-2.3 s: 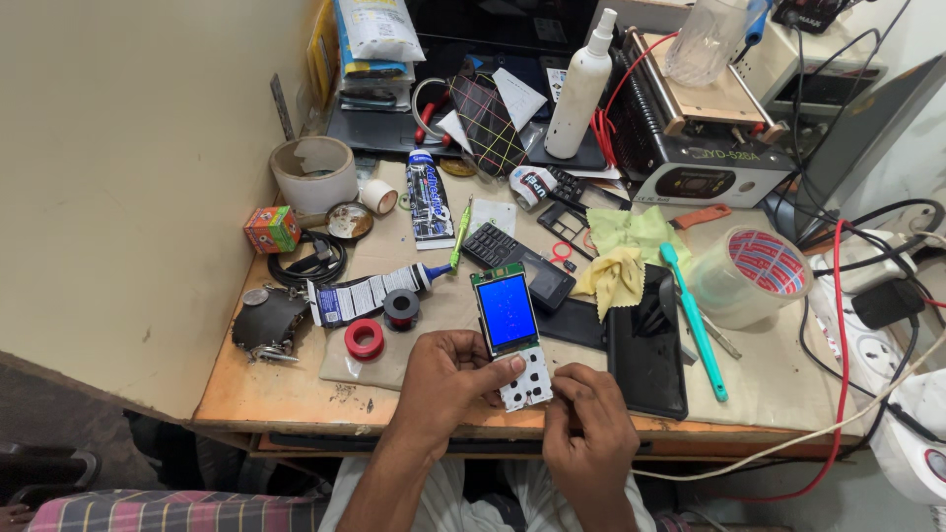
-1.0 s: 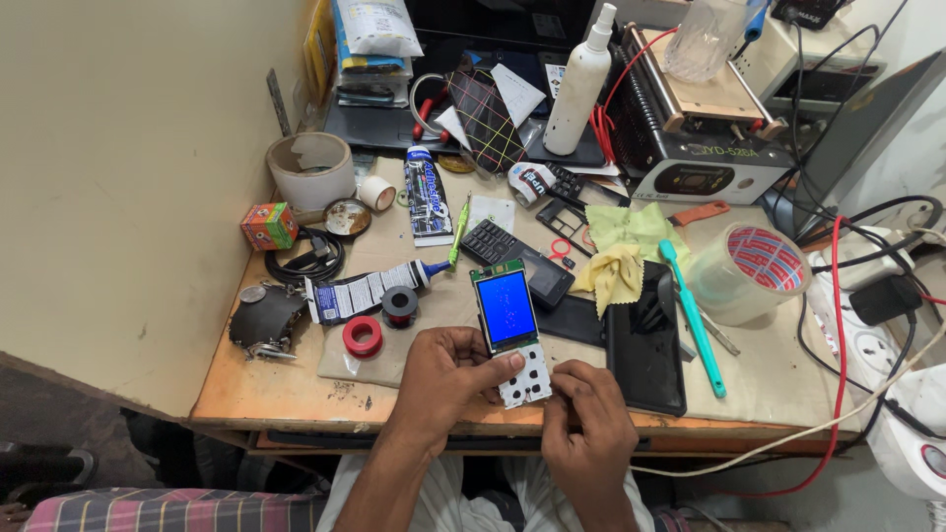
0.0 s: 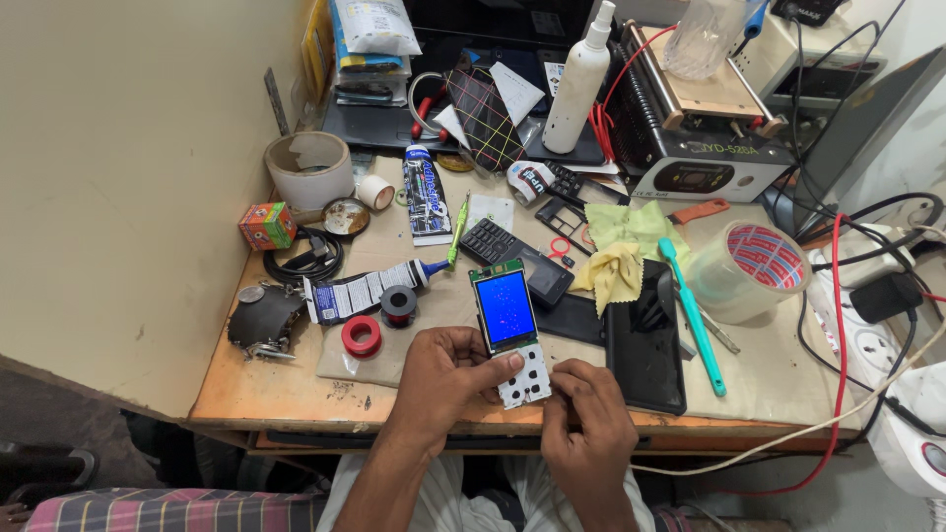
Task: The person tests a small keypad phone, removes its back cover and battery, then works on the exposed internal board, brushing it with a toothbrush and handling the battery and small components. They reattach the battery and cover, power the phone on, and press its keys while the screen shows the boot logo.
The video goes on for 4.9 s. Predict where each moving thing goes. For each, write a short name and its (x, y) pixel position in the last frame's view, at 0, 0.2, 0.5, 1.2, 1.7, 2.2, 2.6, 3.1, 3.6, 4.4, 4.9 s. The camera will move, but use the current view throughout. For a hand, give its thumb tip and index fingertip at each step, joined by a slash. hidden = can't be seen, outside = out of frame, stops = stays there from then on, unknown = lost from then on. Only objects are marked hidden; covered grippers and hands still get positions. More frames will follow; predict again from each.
black phone front housing with keypad: (517, 263) (517, 263) (517, 263) (517, 263) (517, 263) (517, 263) (527, 262) (557, 296) (566, 290) (550, 290) (557, 295)
black phone inner frame: hidden hidden hidden hidden hidden hidden hidden (566, 296) (574, 292) (558, 290) (561, 245)
right hand: (554, 389)/(553, 376) (554, 388)/(553, 376) (555, 388)/(554, 377) (554, 389)/(553, 377) (556, 390)/(555, 378) (570, 333)/(585, 305) (557, 285)/(570, 259) (614, 267)/(593, 290) (626, 267)/(607, 289) (560, 327)/(571, 305) (582, 259)/(588, 258)

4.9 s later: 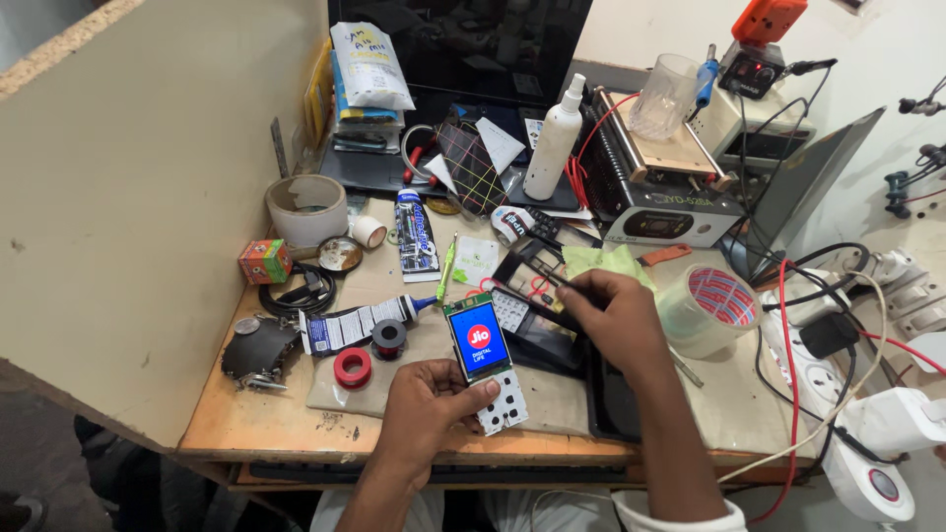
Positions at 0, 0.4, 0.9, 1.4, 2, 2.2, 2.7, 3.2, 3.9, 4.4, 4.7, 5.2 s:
black phone front housing with keypad: (534, 330) (534, 330) (534, 330) (541, 330) (548, 331) (543, 332) (545, 336) (545, 338) (522, 344) stops
black phone inner frame: (541, 284) (564, 278) stops
black smartphone: (612, 384) (612, 384) (612, 384) (612, 384) (612, 384) (612, 384) (612, 384) (612, 384) (618, 378) (611, 368) (619, 381) (672, 365)
right hand: (560, 297)/(566, 296) (576, 314)/(593, 289) (554, 371)/(572, 332) (555, 370)/(576, 336) (561, 363)/(582, 344) (561, 362)/(579, 343) (559, 364)/(577, 343) (556, 370)/(573, 345) (587, 377)/(640, 334) (574, 360)/(652, 315) (584, 367)/(678, 309) (621, 357)/(744, 301)

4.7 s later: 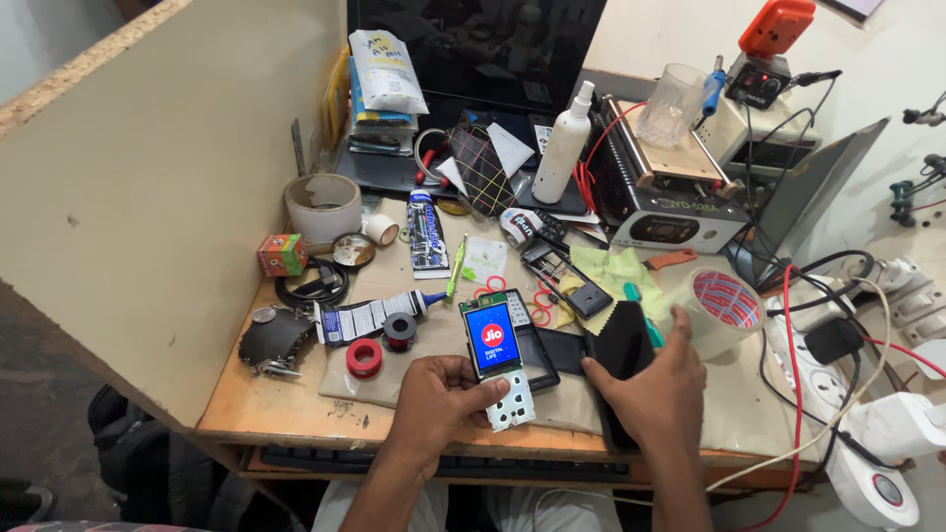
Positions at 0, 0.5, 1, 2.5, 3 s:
black smartphone: (622, 369) (664, 353) (643, 352) (743, 351) (744, 356)
right hand: (589, 365)/(682, 309) (625, 354)/(746, 300) (605, 356)/(712, 295) (708, 348)/(828, 309) (716, 365)/(843, 327)

